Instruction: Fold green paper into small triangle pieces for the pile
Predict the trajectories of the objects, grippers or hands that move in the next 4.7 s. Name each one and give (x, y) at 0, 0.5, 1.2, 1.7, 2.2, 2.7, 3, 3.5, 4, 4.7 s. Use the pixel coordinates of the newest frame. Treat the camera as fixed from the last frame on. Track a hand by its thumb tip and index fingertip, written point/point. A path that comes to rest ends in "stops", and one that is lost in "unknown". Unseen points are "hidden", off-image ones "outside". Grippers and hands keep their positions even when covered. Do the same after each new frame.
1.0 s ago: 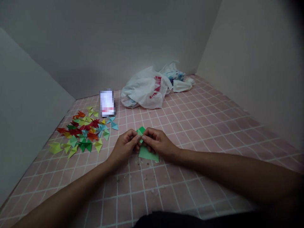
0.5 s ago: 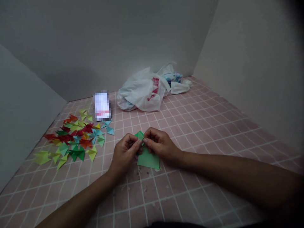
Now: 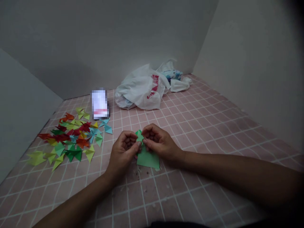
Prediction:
small folded light green paper: (140, 138) (140, 139) (139, 139) (140, 140) (140, 141) (137, 152) (139, 140) (145, 144) (144, 144) (139, 137)
left hand: (142, 142)/(136, 139) (142, 142)/(136, 140) (142, 142)/(136, 138) (141, 142)/(135, 140) (141, 140)/(139, 141) (138, 140)/(136, 151) (141, 140)/(138, 148) (145, 145)/(142, 153) (145, 145)/(141, 155) (140, 139)/(136, 136)
right hand: (142, 141)/(143, 136) (142, 141)/(143, 137) (142, 142)/(143, 135) (142, 142)/(143, 138) (141, 143)/(144, 142) (139, 152)/(148, 154) (141, 142)/(145, 145) (144, 139)/(150, 146) (143, 139)/(149, 148) (141, 141)/(143, 143)

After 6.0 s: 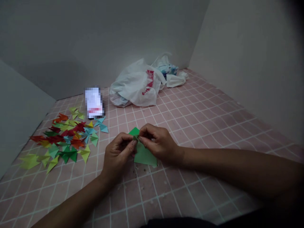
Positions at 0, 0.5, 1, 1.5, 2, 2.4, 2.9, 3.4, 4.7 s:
small folded light green paper: (135, 138) (133, 138) (132, 138) (132, 138) (131, 137) (126, 134) (134, 136) (134, 137) (135, 142)
left hand: (136, 141)/(135, 142) (134, 141)/(135, 140) (133, 141)/(135, 141) (134, 142)/(135, 142) (134, 141)/(135, 140) (129, 138)/(127, 139) (135, 141)/(135, 141) (135, 141)/(136, 140) (132, 137)/(133, 140)
right hand: (139, 138)/(141, 140) (139, 138)/(138, 142) (139, 138)/(137, 141) (137, 142)/(138, 141) (139, 141)/(134, 143) (139, 147)/(126, 141) (140, 139)/(138, 137) (138, 139)/(140, 143) (138, 142)/(141, 147)

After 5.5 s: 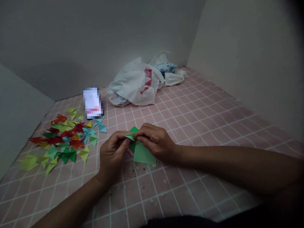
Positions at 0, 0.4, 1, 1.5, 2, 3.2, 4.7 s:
small folded light green paper: (130, 137) (123, 131) (121, 130) (131, 135) (134, 138) (135, 137) (134, 135)
left hand: (131, 139)/(132, 138) (126, 134)/(122, 134) (126, 132)/(122, 132) (131, 137)/(131, 135) (132, 140)/(136, 140) (132, 141)/(136, 139) (129, 139)/(134, 139)
right hand: (137, 137)/(135, 142) (139, 139)/(126, 133) (139, 140)/(125, 133) (139, 136)/(129, 135) (135, 142)/(138, 141) (137, 141)/(136, 144) (137, 137)/(138, 140)

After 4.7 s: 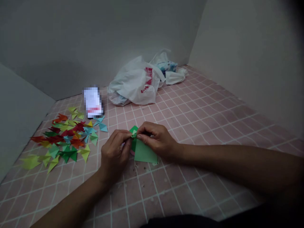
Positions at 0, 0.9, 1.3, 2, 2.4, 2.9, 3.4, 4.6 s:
left hand: (130, 138)/(134, 138) (130, 138)/(133, 138) (129, 137)/(132, 138) (127, 136)/(129, 136) (128, 137)/(131, 137) (128, 134)/(128, 132) (128, 133)/(126, 133) (134, 136)/(129, 136)
right hand: (137, 136)/(138, 139) (139, 133)/(143, 133) (142, 135)/(134, 137) (138, 134)/(139, 138) (139, 134)/(142, 135) (138, 127)/(144, 135) (138, 130)/(145, 138) (134, 133)/(138, 138)

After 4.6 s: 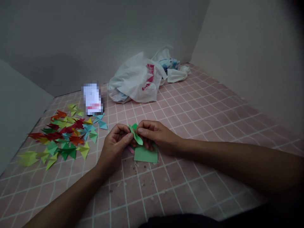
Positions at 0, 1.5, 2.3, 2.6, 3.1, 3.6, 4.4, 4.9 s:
small folded light green paper: (136, 136) (137, 136) (137, 140) (138, 141) (137, 142) (137, 143) (138, 139) (137, 138)
left hand: (135, 134)/(129, 134) (140, 139)/(137, 134) (135, 137)/(136, 133) (136, 137)/(134, 132) (135, 135)/(135, 134) (136, 135)/(134, 135) (134, 136)/(133, 138) (133, 135)/(132, 139)
right hand: (135, 131)/(139, 136) (139, 140)/(143, 140) (136, 141)/(140, 138) (136, 140)/(139, 137) (136, 138)/(138, 137) (137, 139)/(140, 140) (139, 139)/(138, 132) (139, 135)/(140, 131)

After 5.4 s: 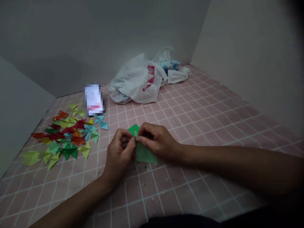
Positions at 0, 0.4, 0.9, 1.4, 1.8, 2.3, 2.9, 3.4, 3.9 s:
small folded light green paper: (136, 136) (135, 137) (136, 138) (137, 141) (136, 141) (139, 142) stops
left hand: (137, 137)/(132, 140) (134, 138)/(130, 137) (138, 140)/(133, 135) (137, 134)/(137, 136) (137, 135)/(136, 138) stops

